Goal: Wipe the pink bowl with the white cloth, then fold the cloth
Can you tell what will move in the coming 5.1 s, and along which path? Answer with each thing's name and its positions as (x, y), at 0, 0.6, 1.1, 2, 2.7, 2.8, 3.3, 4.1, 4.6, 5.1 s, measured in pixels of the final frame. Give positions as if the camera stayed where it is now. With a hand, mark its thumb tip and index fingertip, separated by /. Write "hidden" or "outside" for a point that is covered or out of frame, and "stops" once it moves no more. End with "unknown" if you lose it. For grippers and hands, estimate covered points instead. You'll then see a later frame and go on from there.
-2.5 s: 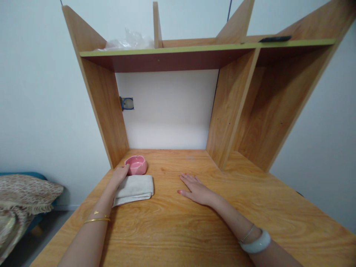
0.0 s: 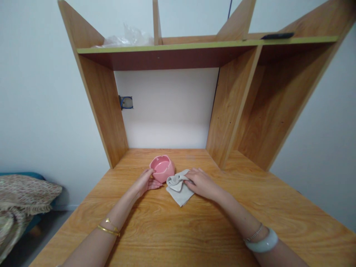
pink bowl: (162, 168) (167, 172) (173, 177) (172, 180) (174, 180) (175, 180) (175, 176) (177, 170) (176, 176) (177, 179)
white cloth: (180, 188) (193, 178) (229, 144) (185, 172) (191, 177) (190, 177) (190, 179) (188, 180) stops
left hand: (157, 170)/(160, 175) (162, 173)/(161, 174) (167, 177)/(166, 178) (168, 176)/(166, 177) (171, 181)/(168, 166) (171, 182)/(169, 166) (172, 176)/(167, 163) (181, 187)/(171, 169) (180, 190)/(171, 168) (177, 193)/(171, 163)
right hand: (185, 182)/(183, 184) (206, 157)/(204, 162) (231, 147)/(226, 154) (181, 176)/(177, 169) (183, 179)/(187, 162) (185, 179)/(188, 163) (186, 176)/(188, 162) (178, 175)/(179, 171) (184, 174)/(192, 159) (187, 175)/(189, 157)

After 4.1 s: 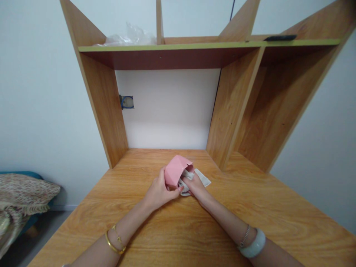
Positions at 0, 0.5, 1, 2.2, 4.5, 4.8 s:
pink bowl: (177, 171) (177, 177) (177, 180) (176, 184) (177, 174) (180, 168)
left hand: (182, 188)/(172, 170) (181, 191)/(172, 168) (178, 195)/(172, 164) (180, 195)/(172, 166) (178, 184)/(167, 160) (182, 187)/(168, 161)
right hand: (179, 176)/(179, 172) (185, 175)/(192, 160) (188, 176)/(190, 158) (186, 177)/(190, 157) (188, 174)/(191, 159) (187, 171)/(186, 160)

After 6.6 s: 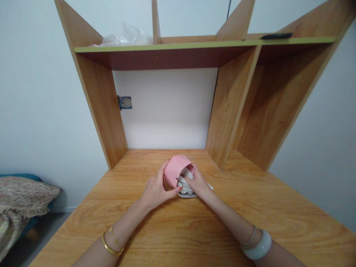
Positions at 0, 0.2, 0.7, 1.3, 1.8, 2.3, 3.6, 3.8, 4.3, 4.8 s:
pink bowl: (177, 171) (178, 174) (174, 182) (164, 171) (160, 163) (169, 167) (207, 167) stops
white cloth: (187, 185) (188, 190) (188, 184) (193, 176) (179, 193) (168, 210) (168, 210) (168, 210) (168, 210) (168, 201)
left hand: (179, 188)/(168, 160) (179, 192)/(170, 163) (178, 193)/(171, 168) (160, 170)/(158, 165) (155, 164)/(154, 164) (165, 168)/(161, 166) (174, 186)/(163, 197) (173, 188)/(158, 198) (171, 199)/(165, 200) (157, 189)/(159, 190)
right hand: (180, 175)/(184, 165) (182, 176)/(188, 162) (186, 176)/(189, 155) (198, 170)/(200, 164) (180, 185)/(178, 178) (184, 170)/(185, 166) (217, 164)/(214, 160) (217, 164)/(215, 161) (191, 172)/(190, 173) (187, 194)/(186, 192)

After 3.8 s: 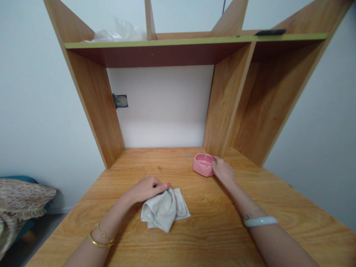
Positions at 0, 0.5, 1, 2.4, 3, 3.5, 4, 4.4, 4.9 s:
white cloth: (164, 208) (164, 208) (165, 198) (163, 183) (164, 182) (166, 182) (180, 179) (179, 185) (172, 190)
left hand: (170, 185)/(155, 196) (168, 197)/(162, 198) (154, 187)/(156, 188) (139, 190)/(146, 183) (143, 185)/(151, 183) (148, 179)/(156, 178) (146, 173)/(151, 176) (148, 177)/(153, 180) (149, 177)/(154, 173)
right hand: (214, 161)/(212, 158) (188, 169)/(187, 171) (184, 191)/(183, 189) (180, 187)/(179, 184) (181, 177)/(181, 177) (190, 176)/(190, 176) (199, 157)/(199, 159) (189, 160)/(189, 154) (156, 179)/(157, 174)

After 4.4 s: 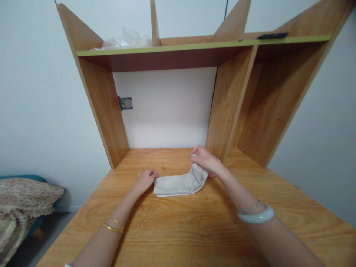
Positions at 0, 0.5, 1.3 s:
white cloth: (184, 184) (177, 189) (195, 189)
right hand: (193, 160)/(193, 154) (161, 179)/(161, 174) (202, 183)/(208, 183)

